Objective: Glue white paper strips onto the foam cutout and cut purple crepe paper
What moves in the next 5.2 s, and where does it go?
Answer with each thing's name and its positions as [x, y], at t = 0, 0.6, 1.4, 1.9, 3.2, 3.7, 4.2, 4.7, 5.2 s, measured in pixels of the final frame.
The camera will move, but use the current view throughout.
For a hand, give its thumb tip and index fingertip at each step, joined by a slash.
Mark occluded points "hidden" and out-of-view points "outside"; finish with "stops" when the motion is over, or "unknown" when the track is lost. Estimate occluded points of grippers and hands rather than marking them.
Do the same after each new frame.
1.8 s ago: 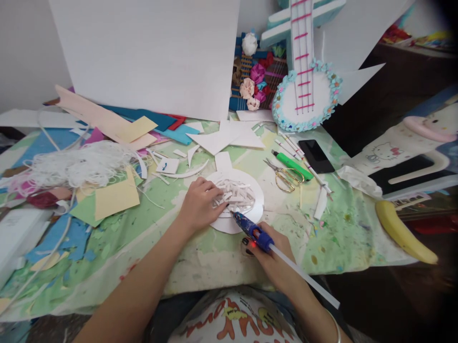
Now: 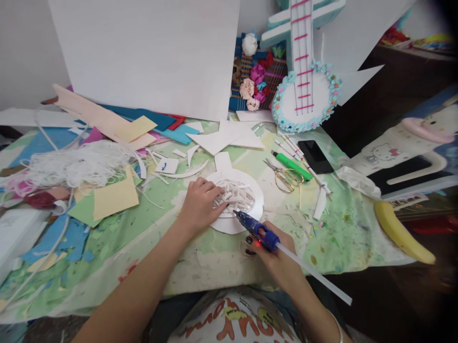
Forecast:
blue hot glue gun: [259, 232] [259, 232] [258, 233] [258, 233] [292, 239] [320, 242] [333, 233] [278, 179] [254, 176]
left hand: [226, 201]/[225, 194] [228, 200]/[231, 188] [217, 190]/[222, 191] [212, 185]/[215, 180] [219, 199]/[241, 202] [217, 192]/[228, 189] [220, 203]/[227, 193] [223, 197]/[223, 191] [223, 198]/[225, 188]
right hand: [252, 239]/[261, 245] [253, 240]/[258, 242] [253, 241]/[259, 244] [253, 241]/[259, 244] [277, 245]/[285, 249] [299, 242]/[302, 242] [310, 229]/[317, 230] [267, 190]/[273, 187] [251, 187]/[247, 184]

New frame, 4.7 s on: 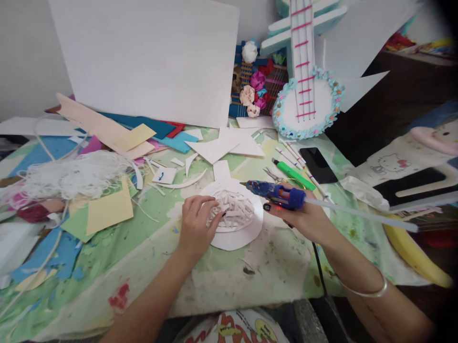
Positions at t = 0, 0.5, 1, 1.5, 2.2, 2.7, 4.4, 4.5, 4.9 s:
blue hot glue gun: [278, 194] [251, 187] [245, 187] [247, 190] [246, 189] hidden [343, 227] [344, 228] [366, 243]
left hand: [220, 211]/[220, 204] [220, 211]/[222, 201] [220, 210]/[220, 202] [219, 211]/[223, 198] [219, 210]/[222, 198] [219, 209]/[223, 198] [190, 203]/[200, 197] [191, 198]/[201, 194] [216, 182]/[217, 183]
right hand: [266, 206]/[272, 202] [249, 201]/[245, 198] [243, 202]/[239, 199] stops

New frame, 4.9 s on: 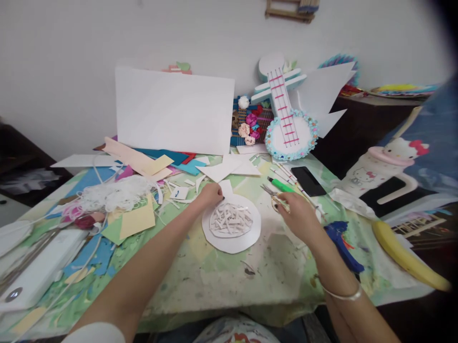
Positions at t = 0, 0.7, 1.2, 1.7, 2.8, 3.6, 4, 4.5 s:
left hand: [221, 197]/[221, 198] [222, 198]/[222, 199] [234, 200]/[234, 202] [233, 198]/[233, 200] [182, 247]/[190, 239] [194, 251]/[202, 243] [202, 254]/[208, 240] [203, 253]/[207, 239]
right hand: [281, 203]/[278, 199] [262, 197]/[258, 193] [260, 198]/[257, 195] [264, 197]/[258, 194] [241, 196]/[234, 199] [237, 202]/[231, 203] [236, 203]/[233, 202] [245, 195]/[238, 197]

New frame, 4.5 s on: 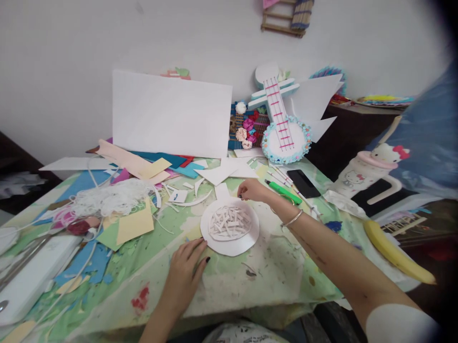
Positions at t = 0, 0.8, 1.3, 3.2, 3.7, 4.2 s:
left hand: [204, 257]/[208, 242] [198, 243]/[199, 228] [202, 239]/[200, 223] [227, 216]/[236, 209] [224, 211]/[230, 201] [209, 229]/[205, 217]
right hand: [244, 197]/[238, 199] [290, 212]/[281, 213] [317, 183]/[313, 185] unknown

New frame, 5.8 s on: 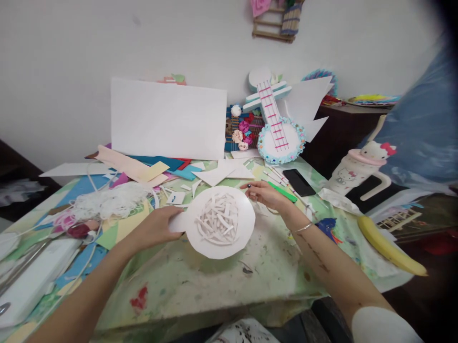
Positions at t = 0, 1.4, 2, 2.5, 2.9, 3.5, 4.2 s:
round white foam cutout with handle and glued strips: [218, 222] hidden hidden [203, 225] [228, 223] stops
small white paper strip: hidden [266, 208] [285, 127] [286, 90] [252, 192] [234, 206] [227, 214]
right hand: [246, 190]/[242, 189] [269, 209]/[266, 207] [283, 121]/[284, 122] [273, 105]/[272, 107] [252, 195]/[244, 190] [233, 209]/[234, 204] [230, 216]/[227, 217]

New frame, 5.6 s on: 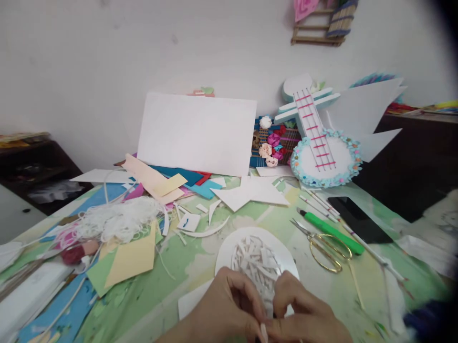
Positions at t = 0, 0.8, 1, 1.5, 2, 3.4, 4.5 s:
small white paper strip: [263, 333] [268, 297] [268, 306] [354, 255] [259, 236] [262, 236] [252, 215]
left hand: outside/[258, 320] [280, 324]/[276, 317] [286, 337]/[276, 325] [228, 278]/[224, 274] [238, 295]/[245, 263] [239, 292]/[248, 261] [263, 235]/[253, 212]
right hand: [279, 342]/[262, 335] [286, 320]/[269, 329] [285, 330]/[270, 342] [353, 252]/[344, 259] [265, 235]/[258, 235] [270, 233]/[260, 236] [257, 224]/[249, 222]

